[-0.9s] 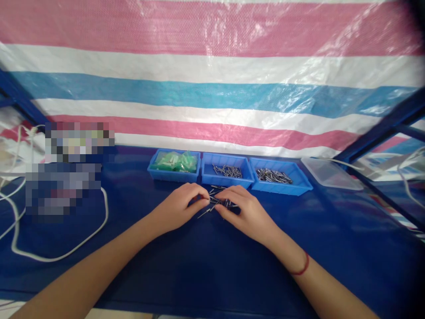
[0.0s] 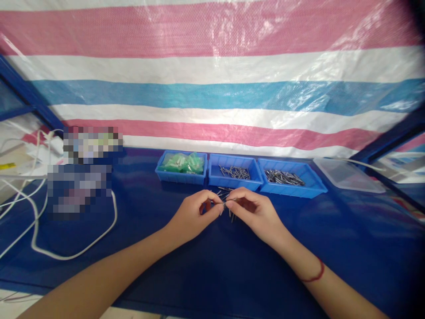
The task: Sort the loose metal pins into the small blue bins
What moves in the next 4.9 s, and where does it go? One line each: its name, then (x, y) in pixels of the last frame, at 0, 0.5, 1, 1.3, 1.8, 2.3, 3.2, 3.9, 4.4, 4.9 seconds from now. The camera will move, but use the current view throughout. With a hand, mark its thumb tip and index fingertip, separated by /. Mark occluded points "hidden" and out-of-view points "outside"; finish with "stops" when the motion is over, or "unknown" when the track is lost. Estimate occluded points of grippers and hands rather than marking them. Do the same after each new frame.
thin metal pin: (222, 203) (225, 204) (224, 203) (266, 167) hidden hidden hidden hidden hidden hidden
thin metal pin: hidden hidden hidden hidden hidden (222, 207) (224, 204) (225, 201) (222, 198) (275, 173)
left hand: (223, 207)/(221, 208) (225, 213)/(225, 215) (223, 207)/(221, 210) (225, 218)/(227, 206) (221, 215)/(222, 212) (218, 210)/(218, 210) (223, 208)/(223, 210) (223, 209)/(221, 209) (222, 206)/(219, 201) (225, 221)/(229, 214)
right hand: (228, 204)/(228, 205) (227, 206)/(224, 205) (228, 204)/(224, 204) (270, 175)/(267, 173) (266, 178)/(262, 177) (235, 199)/(231, 197) (229, 204)/(230, 206) (229, 204)/(228, 206) (231, 201)/(229, 204) (281, 172)/(281, 173)

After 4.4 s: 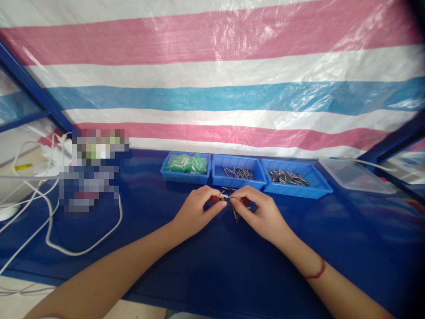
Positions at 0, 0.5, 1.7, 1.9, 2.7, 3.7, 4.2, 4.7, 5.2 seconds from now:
thin metal pin: (226, 197) (278, 173) hidden hidden hidden hidden hidden hidden hidden
thin metal pin: hidden hidden hidden (225, 203) (227, 200) (227, 198) (265, 168) hidden hidden
left hand: (225, 205)/(223, 200) (228, 219)/(232, 213) (221, 212)/(225, 205) (220, 209)/(223, 207) (223, 202)/(226, 193) (224, 202)/(224, 202) (221, 206)/(224, 197) (220, 203)/(220, 203) (218, 196)/(218, 198)
right hand: (235, 200)/(233, 202) (284, 172)/(285, 173) (240, 200)/(237, 204) (239, 202)/(235, 205) (233, 201)/(231, 202) (233, 201)/(230, 201) (272, 174)/(268, 175) (261, 182)/(256, 185) (232, 203)/(234, 198)

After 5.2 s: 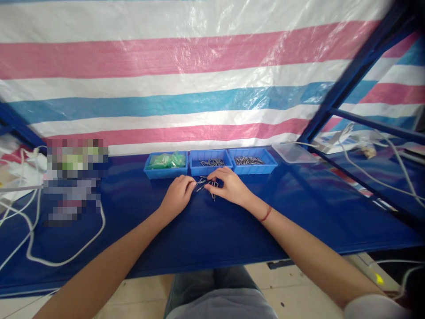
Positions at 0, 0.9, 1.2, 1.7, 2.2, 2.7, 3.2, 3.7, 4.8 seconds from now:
thin metal pin: (201, 183) (203, 182) (202, 180) (240, 151) hidden hidden hidden hidden hidden
left hand: (196, 183)/(196, 186) (204, 189)/(204, 190) (198, 185)/(200, 185) (199, 193)/(198, 185) (196, 188)/(201, 186) (202, 186)/(201, 186) (205, 190)/(206, 190) (205, 191)/(204, 191) (202, 195)/(205, 193)
right hand: (206, 186)/(208, 183) (206, 181)/(205, 184) (207, 182)/(205, 184) (243, 153)/(245, 153) (214, 189)/(212, 190) (203, 192)/(202, 195) (205, 184)/(206, 187) (206, 184)/(206, 187) (233, 162)/(232, 163)

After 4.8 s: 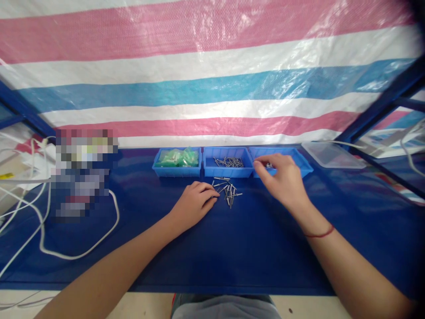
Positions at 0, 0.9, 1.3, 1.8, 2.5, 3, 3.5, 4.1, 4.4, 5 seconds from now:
thin metal pin: (222, 189) (220, 186) (220, 188) (219, 187) (259, 160) hidden hidden hidden hidden hidden
left hand: (217, 200)/(220, 197) (219, 192)/(219, 184) (221, 194)/(220, 195) (217, 190)/(217, 188) (215, 197)/(219, 194) (211, 193)/(212, 190) (209, 189)/(209, 193) (213, 186)/(211, 180) (214, 186)/(211, 178) (216, 188)/(211, 176)
right hand: (257, 163)/(255, 164) (222, 189)/(220, 188) (222, 189)/(221, 192) (222, 191)/(221, 193) (264, 160)/(262, 162) (225, 190)/(223, 188) (221, 192)/(221, 195) (220, 194)/(221, 198) stops

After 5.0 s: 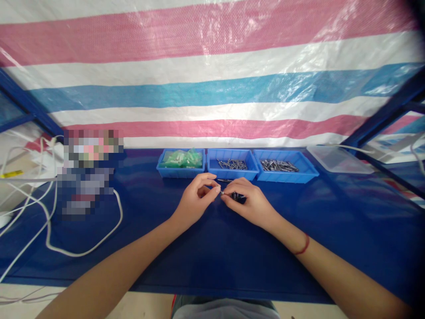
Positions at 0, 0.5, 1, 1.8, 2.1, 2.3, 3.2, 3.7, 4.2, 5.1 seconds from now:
thin metal pin: (221, 192) (222, 189) (269, 157) hidden hidden hidden hidden hidden hidden hidden
thin metal pin: hidden hidden hidden (233, 198) (230, 196) (229, 198) (226, 194) (223, 194) stops
left hand: (220, 190)/(216, 178) (218, 190)/(218, 180) (221, 194)/(223, 186) (226, 205)/(235, 203) (222, 201)/(233, 202) (222, 199)/(234, 199) (224, 199)/(225, 197) (222, 196)/(224, 195) stops
right hand: (224, 197)/(225, 201) (228, 192)/(228, 197) (273, 159)/(271, 161) (241, 199)/(233, 188) (237, 201)/(228, 192) (236, 199)/(228, 196) (231, 195)/(226, 195) (228, 196)/(225, 195) (223, 200)/(220, 205) (231, 191)/(229, 192)

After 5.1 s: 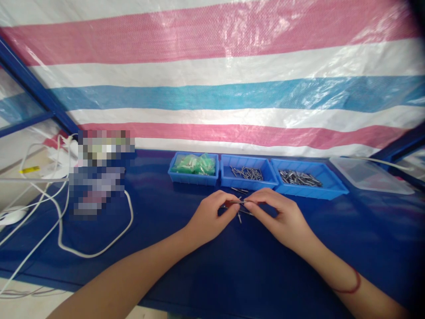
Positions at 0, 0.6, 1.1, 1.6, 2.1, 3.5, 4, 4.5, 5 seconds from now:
thin metal pin: (242, 203) (283, 173) hidden hidden hidden hidden hidden hidden hidden
left hand: (239, 207)/(241, 204) (246, 231)/(252, 223) (242, 222)/(242, 220) (242, 213)/(248, 211) (235, 203)/(242, 199) (236, 212)/(236, 204) (237, 216)/(236, 215) (235, 206)/(240, 203) (239, 210)/(245, 207)
right hand: (251, 205)/(248, 205) (285, 181)/(282, 177) (249, 215)/(244, 218) (241, 218)/(237, 218) (248, 203)/(247, 204) (307, 176)/(307, 176) (271, 188)/(267, 181) (244, 212)/(237, 208) (241, 215)/(237, 215)

